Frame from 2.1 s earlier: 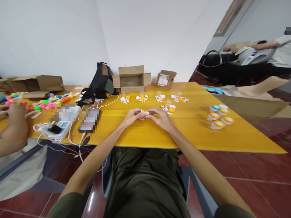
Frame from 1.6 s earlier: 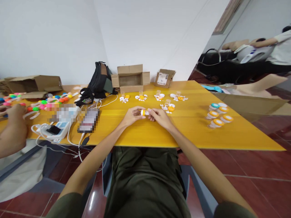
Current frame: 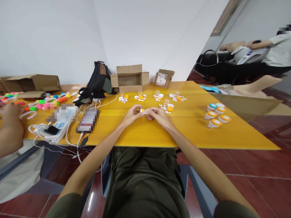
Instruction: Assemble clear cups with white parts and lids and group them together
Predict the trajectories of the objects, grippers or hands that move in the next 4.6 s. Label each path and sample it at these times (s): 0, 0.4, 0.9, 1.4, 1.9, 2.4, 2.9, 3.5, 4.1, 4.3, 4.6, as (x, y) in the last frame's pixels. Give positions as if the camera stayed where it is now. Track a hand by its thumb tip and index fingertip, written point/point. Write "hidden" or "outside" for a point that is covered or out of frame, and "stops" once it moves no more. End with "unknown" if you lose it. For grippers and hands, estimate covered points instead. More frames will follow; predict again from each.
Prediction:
right hand: (146, 110)/(145, 114) (146, 110)/(146, 113) (147, 109)/(145, 113) (148, 107)/(147, 114) (146, 109)/(145, 114) (144, 112)/(143, 114) (144, 110)/(144, 115) (144, 112)/(143, 113) (142, 114)/(143, 110) stops

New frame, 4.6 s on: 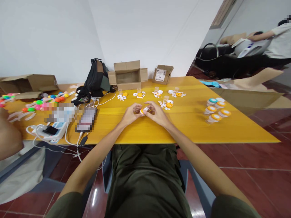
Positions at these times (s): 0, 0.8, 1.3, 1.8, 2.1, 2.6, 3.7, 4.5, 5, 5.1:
left hand: (147, 115)/(141, 109) (142, 114)/(143, 107) (142, 115)/(145, 109) (142, 112)/(144, 106) (143, 113)/(144, 109) (146, 112)/(142, 108) stops
right hand: (142, 112)/(142, 106) (140, 114)/(142, 111) (140, 114)/(143, 112) (140, 111)/(144, 111) (140, 112)/(143, 111) (144, 108)/(143, 104) (145, 106)/(147, 113) (143, 109)/(144, 108) (143, 111)/(143, 109) (143, 111)/(144, 110)

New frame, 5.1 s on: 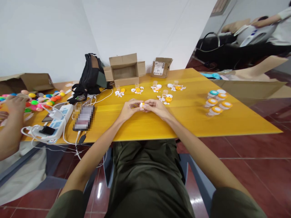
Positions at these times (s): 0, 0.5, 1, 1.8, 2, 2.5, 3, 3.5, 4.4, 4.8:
white round base: (141, 105) (142, 106) (143, 104) (142, 104) (142, 103) (142, 104) (140, 108) (138, 110) stops
left hand: (144, 109)/(143, 103) (146, 112)/(145, 104) (144, 108)/(143, 102) (144, 106)/(143, 102) (145, 106)/(144, 100) (144, 107)/(143, 100) (144, 111)/(142, 107) (144, 112)/(140, 110) stops
right hand: (141, 107)/(142, 106) (142, 104)/(143, 108) (144, 103)/(143, 105) (141, 101)/(142, 106) (141, 100)/(142, 106) (141, 101)/(142, 107) (137, 108)/(142, 108) (137, 110)/(137, 108) (142, 111)/(137, 110) (143, 110)/(137, 112)

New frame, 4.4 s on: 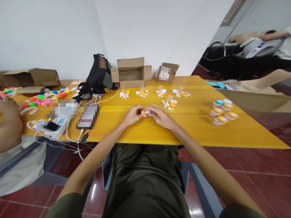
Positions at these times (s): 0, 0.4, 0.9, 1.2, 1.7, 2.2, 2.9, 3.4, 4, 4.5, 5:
orange round lid: (144, 113) (143, 113) (143, 113) (144, 113) (143, 113) (144, 113) (144, 112) (144, 110) (144, 111) (139, 106) (138, 108)
small clear cup: (148, 111) (148, 111) (147, 112) (151, 107) (148, 105) stops
small white plastic parts: (147, 112) (147, 112) (147, 112) (147, 112) (144, 110) (146, 105) (152, 112) (152, 113) (152, 112) (152, 113) hidden
left hand: (146, 116)/(145, 113) (146, 117)/(144, 114) (147, 118)/(145, 114) (146, 117)/(144, 113) (145, 116)/(143, 113) (145, 116)/(143, 114) (145, 116)/(144, 113) (146, 115)/(145, 110) (148, 114)/(145, 111) (142, 107)/(140, 106) (140, 108)/(141, 108)
right hand: (145, 114)/(141, 113) (147, 114)/(141, 114) (148, 114)/(142, 115) (148, 108)/(147, 105) (146, 106)/(143, 105) (144, 105)/(142, 109) (148, 114)/(144, 111) (141, 114)/(141, 112) (142, 115)/(143, 114) (141, 117)/(141, 114) (141, 119)/(139, 114)

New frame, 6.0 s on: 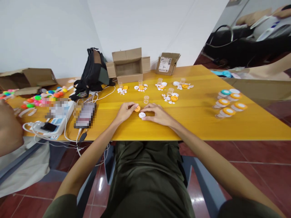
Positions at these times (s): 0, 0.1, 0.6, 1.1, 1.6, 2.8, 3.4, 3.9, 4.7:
orange round lid: (137, 108) (137, 109) (142, 108) (148, 108) (145, 110) (143, 113) stops
left hand: (140, 105)/(137, 110) (140, 105)/(138, 109) (145, 106)/(144, 106) (144, 120)/(144, 110) (145, 119)/(144, 111) (145, 119)/(144, 109) (144, 118)/(145, 111) (144, 117)/(145, 112) (145, 115)/(142, 116)
right hand: (140, 119)/(137, 114) (141, 119)/(137, 114) (142, 107)/(142, 108) (146, 107)/(149, 110) (143, 109)/(148, 113) (144, 116)/(140, 118) stops

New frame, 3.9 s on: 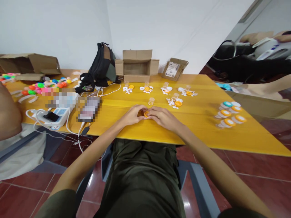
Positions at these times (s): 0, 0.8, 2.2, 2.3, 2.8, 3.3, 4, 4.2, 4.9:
orange round lid: (146, 113) (147, 113) (147, 109) (147, 109) (146, 110) (147, 110) (150, 109) (151, 109) (148, 104)
white round base: (146, 116) (147, 116) (145, 109) (145, 109) (145, 111) (146, 109) (148, 109) (149, 109) (146, 103)
left hand: (147, 118)/(149, 112) (148, 116)/(145, 116) (149, 114)/(144, 110) (149, 114)/(144, 109) (149, 116)/(146, 109) (150, 114)/(146, 108) (151, 113)/(149, 107) (152, 114)/(150, 107) (148, 106)/(147, 103)
right hand: (148, 116)/(144, 119) (148, 115)/(144, 118) (146, 112)/(145, 110) (145, 113)/(145, 109) (144, 112)/(143, 111) (145, 112)/(145, 109) (150, 109)/(146, 110) (150, 108)/(147, 112) (149, 99)/(147, 106)

